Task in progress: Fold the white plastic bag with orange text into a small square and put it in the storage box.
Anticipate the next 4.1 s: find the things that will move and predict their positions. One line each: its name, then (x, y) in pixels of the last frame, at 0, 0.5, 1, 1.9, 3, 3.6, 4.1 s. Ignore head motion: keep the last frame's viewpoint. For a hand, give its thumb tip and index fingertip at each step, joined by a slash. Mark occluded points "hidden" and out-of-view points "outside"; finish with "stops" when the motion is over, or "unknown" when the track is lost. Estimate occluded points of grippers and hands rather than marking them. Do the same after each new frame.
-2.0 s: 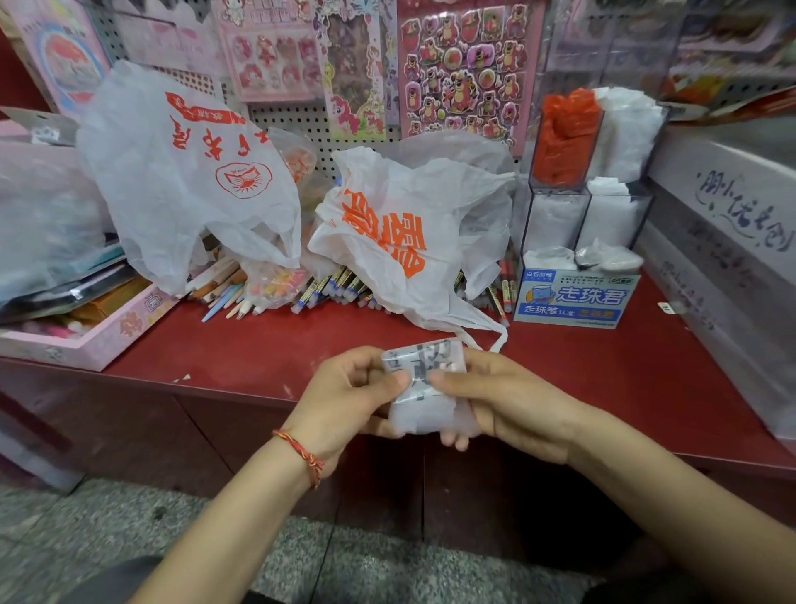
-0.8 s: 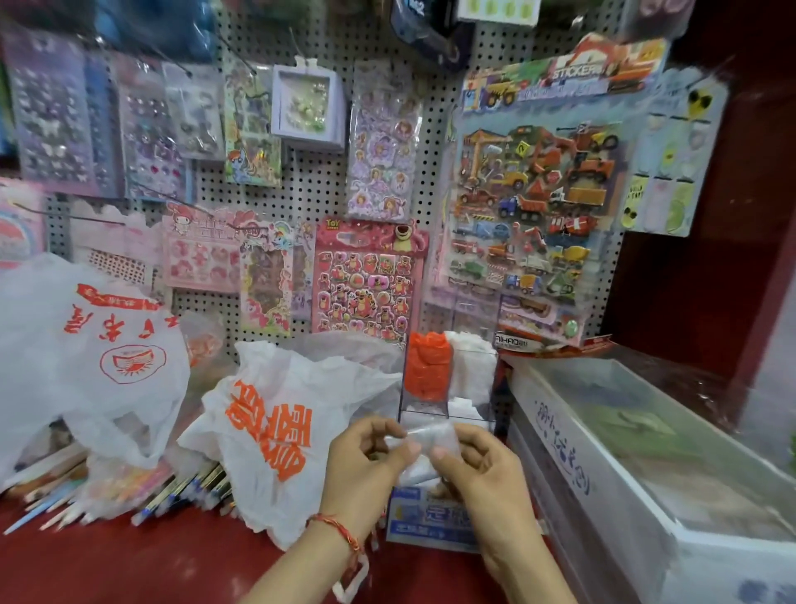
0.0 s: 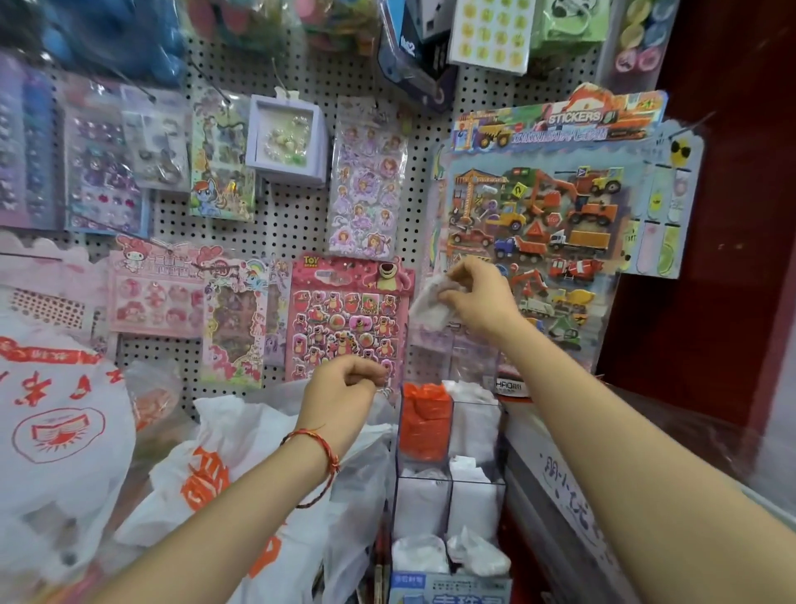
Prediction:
folded transparent plastic bag with black text: (432, 303) (431, 339) (428, 346) (422, 362) stops
white plastic bag with orange text: (230, 486) (230, 486) (230, 486) (185, 561) outside outside outside
left hand: (362, 380)/(388, 372) (357, 402)/(383, 391) (262, 493)/(285, 466) (115, 589)/(67, 513) outside outside outside
right hand: (445, 289)/(444, 279) (435, 329)/(434, 329) (405, 332)/(396, 304) outside/(271, 587) outside (326, 517)/(305, 565) outside

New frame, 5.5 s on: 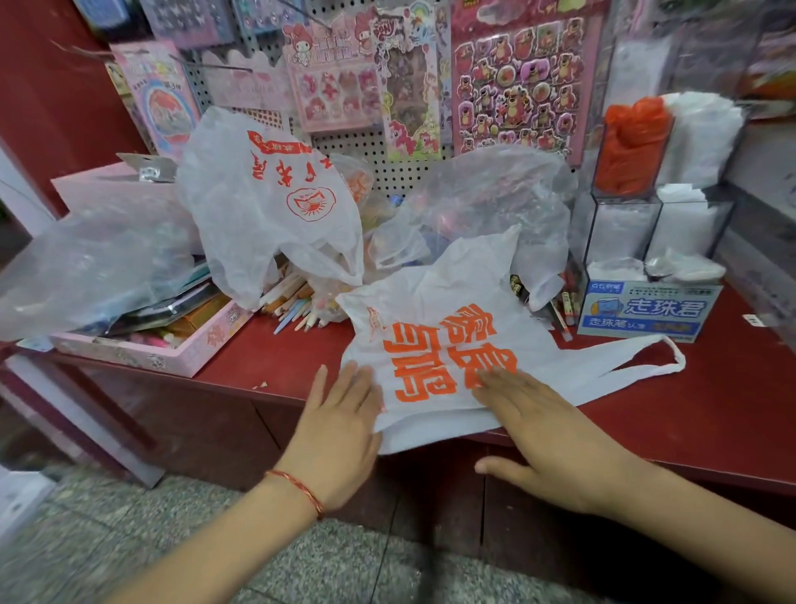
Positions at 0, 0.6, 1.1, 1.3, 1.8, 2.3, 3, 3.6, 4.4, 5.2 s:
white plastic bag with orange text: (450, 349) (473, 362) (477, 365) (457, 366) (451, 405) (415, 440) (392, 441) (443, 455) (453, 506) (398, 519)
left hand: (373, 441)/(367, 421) (356, 333)/(351, 321) (366, 343)/(370, 353) (334, 349)/(340, 358) (322, 372)/(324, 373) (285, 380)/(298, 378) (273, 385)/(295, 388) (309, 419)/(313, 418) (335, 450)/(335, 439) (303, 449)/(305, 445)
right hand: (471, 454)/(476, 398) (483, 440)/(459, 415) (477, 458)/(460, 432) (487, 432)/(467, 429) (446, 564)/(407, 499) (483, 297)/(474, 262) (528, 401)/(498, 380) (616, 364)/(613, 362) (375, 436)/(392, 441) (329, 499)/(305, 446)

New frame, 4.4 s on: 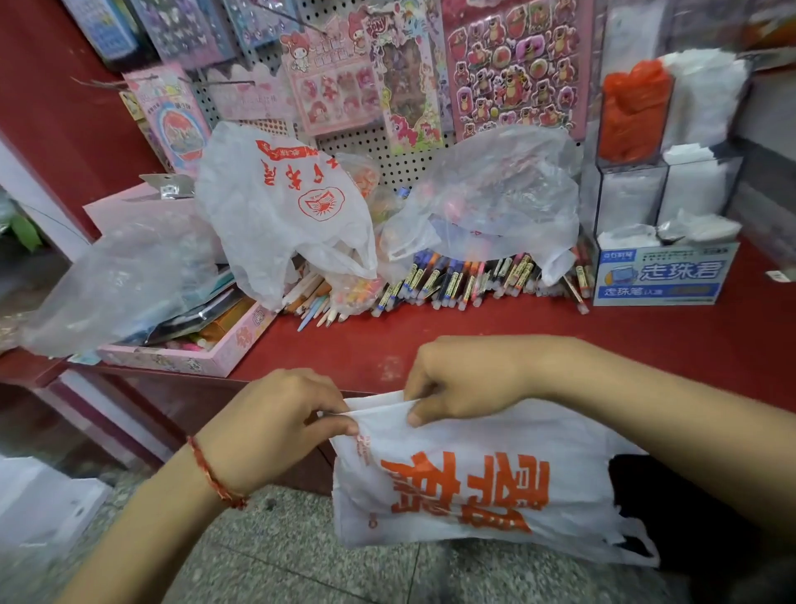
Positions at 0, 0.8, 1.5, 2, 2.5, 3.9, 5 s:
white plastic bag with orange text: (479, 473) (428, 489) (400, 521) (457, 457) (492, 475) (453, 344) (476, 372)
left hand: (363, 428)/(362, 420) (334, 429)/(335, 428) (309, 444)/(299, 437) (350, 459)/(333, 453) (421, 409)/(415, 415) (374, 291)/(370, 258) (340, 441)/(402, 376)
right hand: (400, 414)/(416, 419) (361, 473)/(335, 428) (482, 461)/(474, 452) (545, 361)/(541, 354) (483, 406)/(470, 374) (532, 218)/(520, 210) (515, 381)/(492, 329)

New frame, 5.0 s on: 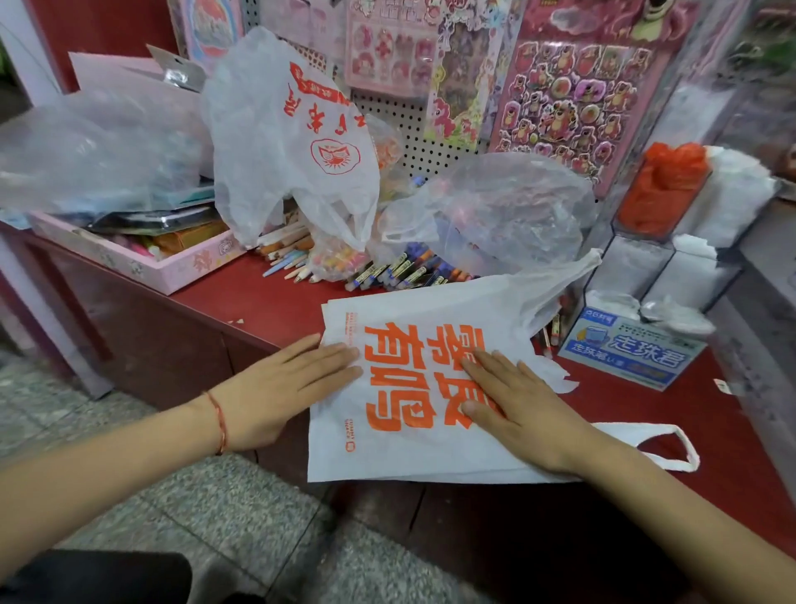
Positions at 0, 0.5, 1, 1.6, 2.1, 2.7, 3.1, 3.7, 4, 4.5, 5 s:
white plastic bag with orange text: (429, 380) (421, 374) (405, 328) (398, 324) (389, 361) (394, 346) (389, 353) (385, 351) (390, 354) (392, 358) (393, 343)
right hand: (467, 401)/(459, 344) (464, 459)/(420, 380) (499, 315)/(496, 312) (386, 323)/(394, 319) (434, 379)/(468, 364) (447, 329)/(476, 344) (449, 331)/(489, 348) (438, 270)/(429, 255) (378, 413)/(387, 335) (414, 419)/(450, 377) (442, 387)/(424, 378)

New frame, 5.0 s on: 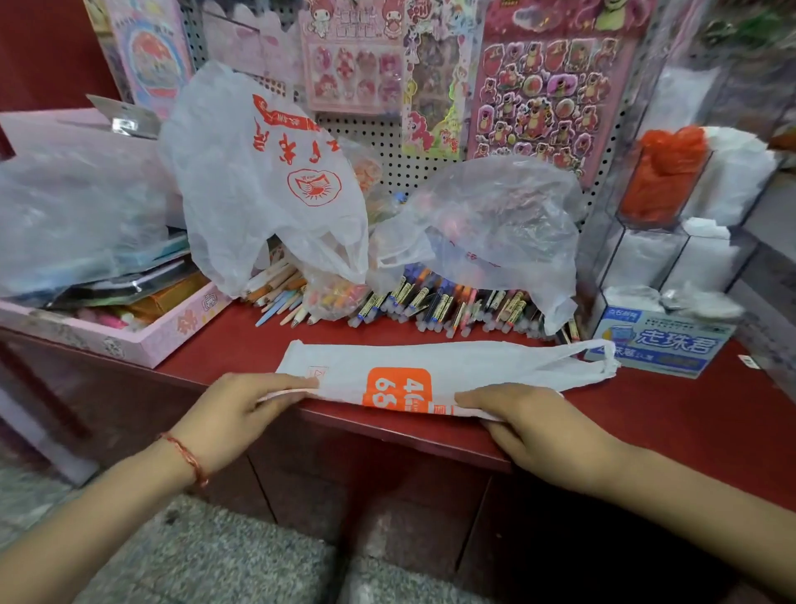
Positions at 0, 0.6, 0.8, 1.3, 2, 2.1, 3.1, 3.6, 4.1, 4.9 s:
white plastic bag with orange text: (417, 380) (413, 370) (415, 372) (420, 373) (428, 375) (425, 377) (380, 456) (424, 512) (412, 508) (389, 521)
left hand: (304, 389)/(327, 387) (307, 328)/(292, 342) (288, 354)/(280, 338) (372, 409)/(351, 333) (301, 458)/(298, 387) (280, 461)/(296, 386) (354, 369)/(374, 368) (411, 401)/(428, 411) (392, 406)/(404, 396) (375, 406)/(383, 410)
right hand: (478, 419)/(456, 411) (481, 337)/(498, 354) (491, 338)/(495, 343) (498, 349)/(495, 345) (401, 453)/(405, 359) (423, 458)/(431, 358) (389, 392)/(380, 381) (441, 407)/(416, 426) (406, 397)/(381, 386) (395, 386)/(386, 388)

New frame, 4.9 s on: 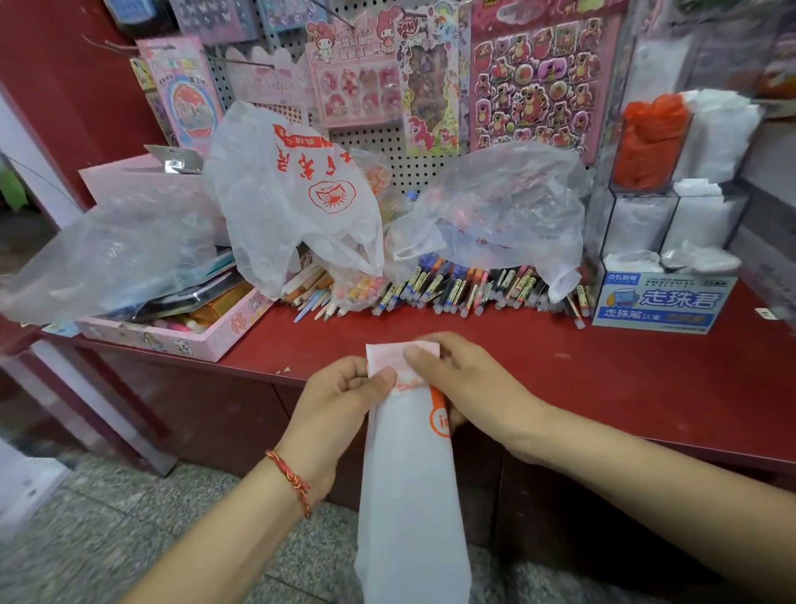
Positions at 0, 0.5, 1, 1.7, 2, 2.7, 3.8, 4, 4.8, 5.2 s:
white plastic bag with orange text: (410, 461) (407, 451) (387, 462) (406, 436) (422, 444) (417, 417) (444, 387) (447, 375) (550, 303) (620, 251)
left hand: (393, 371)/(400, 374) (404, 356)/(400, 383) (346, 360)/(371, 368) (400, 377)/(412, 374) (384, 367)/(415, 380) (396, 377)/(403, 373) (409, 374)/(437, 377) (442, 377)/(453, 365) (548, 303)/(556, 287) (601, 261)/(615, 226)
right hand: (406, 352)/(401, 356) (415, 360)/(404, 361) (435, 377)/(399, 365) (426, 369)/(403, 362) (431, 380)/(417, 378) (424, 382)/(411, 371) (468, 388)/(452, 384) (475, 378)/(453, 379) (584, 317)/(583, 305) (636, 234)/(619, 223)

